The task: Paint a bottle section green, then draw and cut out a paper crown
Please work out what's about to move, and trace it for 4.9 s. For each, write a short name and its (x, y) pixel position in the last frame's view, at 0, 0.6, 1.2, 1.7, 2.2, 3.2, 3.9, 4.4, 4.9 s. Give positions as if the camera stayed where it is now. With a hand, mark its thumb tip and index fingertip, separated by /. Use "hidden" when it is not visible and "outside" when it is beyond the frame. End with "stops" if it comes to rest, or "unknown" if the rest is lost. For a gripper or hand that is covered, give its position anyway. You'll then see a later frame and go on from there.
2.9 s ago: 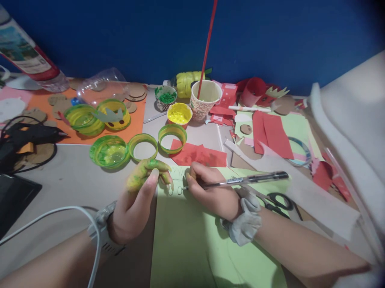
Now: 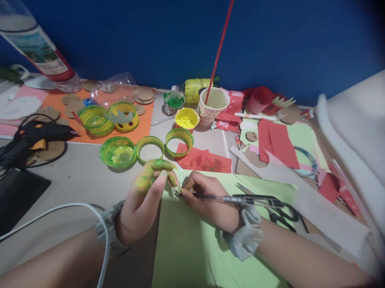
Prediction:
black gel pen: (227, 199) (226, 199) (227, 199) (227, 199) (227, 199) (241, 196) (239, 193) stops
left hand: (164, 171)/(176, 182) (163, 170)/(175, 182) (164, 170)/(175, 179) (163, 170)/(173, 178) (164, 171)/(175, 180) (163, 169)/(175, 179) (164, 169)/(173, 176) (166, 169)/(172, 174) (164, 168)/(175, 178)
right hand: (182, 191)/(191, 196) (182, 191)/(191, 196) (182, 191)/(192, 196) (182, 191)/(192, 197) (181, 194)/(193, 198) (192, 185)/(203, 192) stops

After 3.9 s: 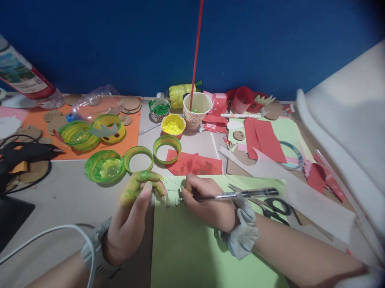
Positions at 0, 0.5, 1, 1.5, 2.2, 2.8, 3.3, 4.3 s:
black gel pen: (229, 195) (227, 195) (228, 194) (231, 195) (230, 194) (232, 192) (222, 205) (213, 200)
left hand: (149, 182)/(161, 187) (151, 181)/(159, 185) (149, 181)/(162, 189) (151, 182)/(162, 185) (151, 182)/(162, 189) (149, 182)/(161, 188) (141, 177)/(152, 186) (138, 179)/(154, 184)
right hand: (185, 190)/(194, 196) (184, 193)/(193, 199) (184, 192)/(193, 198) (185, 188)/(194, 195) (185, 191)/(193, 199) (185, 189)/(195, 195) (177, 187)/(182, 190) (172, 195)/(183, 200)

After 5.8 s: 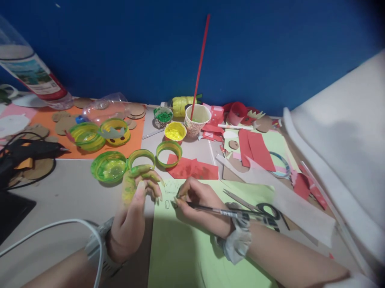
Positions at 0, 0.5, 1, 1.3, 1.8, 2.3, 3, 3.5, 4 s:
black gel pen: (221, 212) (223, 199) (223, 199) (224, 200) (225, 194) (214, 201) stops
left hand: (149, 177)/(154, 188) (145, 175)/(156, 180) (146, 177)/(156, 190) (145, 176)/(156, 190) unknown
right hand: (178, 200)/(187, 200) (184, 196)/(194, 200) (184, 195)/(193, 201) (186, 195)/(193, 201) (187, 184)/(192, 194) (177, 195)/(186, 200) stops

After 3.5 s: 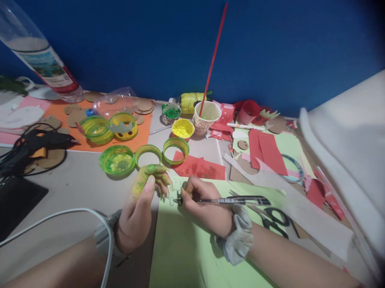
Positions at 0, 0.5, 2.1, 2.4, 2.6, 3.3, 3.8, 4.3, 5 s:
black gel pen: (221, 201) (221, 201) (222, 203) (234, 190) (226, 212) (230, 197) (232, 199) (220, 207) (220, 203)
left hand: (153, 178)/(158, 179) (156, 177)/(159, 180) (159, 174)/(166, 182) (158, 175)/(167, 184) (158, 175)/(167, 184) (154, 182)/(156, 177) (157, 175)/(165, 179) (158, 173)/(167, 183) (158, 174)/(168, 183)
right hand: (182, 193)/(191, 199) (183, 193)/(191, 199) (183, 194)/(193, 200) (197, 181)/(205, 195) (185, 192)/(191, 190) (187, 191)/(197, 197) (187, 191)/(197, 197) (178, 196)/(188, 201) (179, 195)/(188, 200)

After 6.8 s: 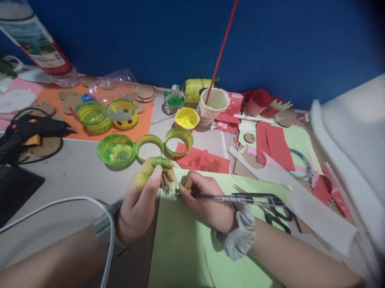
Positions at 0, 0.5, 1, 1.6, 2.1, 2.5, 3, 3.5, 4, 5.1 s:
black gel pen: (226, 198) (226, 198) (240, 189) (237, 194) stops
left hand: (164, 165)/(171, 177) (162, 164)/(171, 175) (157, 170)/(164, 173) (155, 178)/(156, 171) (158, 175)/(161, 177) (157, 178)/(161, 175) (153, 178)/(159, 173) (151, 176)/(155, 174) (153, 176)/(159, 176) (158, 174)/(170, 178)
right hand: (182, 189)/(192, 194) (183, 189)/(192, 194) (193, 181)/(203, 188) (191, 183)/(201, 190) (192, 185)/(201, 191) stops

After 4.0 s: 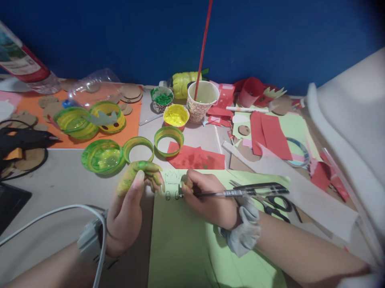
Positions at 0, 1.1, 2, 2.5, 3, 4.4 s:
black gel pen: (231, 193) (231, 192) (234, 190) (232, 190) (233, 191) (258, 195)
left hand: (143, 181)/(151, 180) (147, 179)/(159, 182) (143, 179)/(155, 175) (145, 181)/(162, 183) (143, 180)/(156, 177) (154, 173)/(161, 185)
right hand: (185, 188)/(194, 194) (184, 187)/(193, 193) (184, 183)/(196, 190) (184, 184)/(194, 190) (185, 184)/(195, 190) (212, 166)/(213, 179)

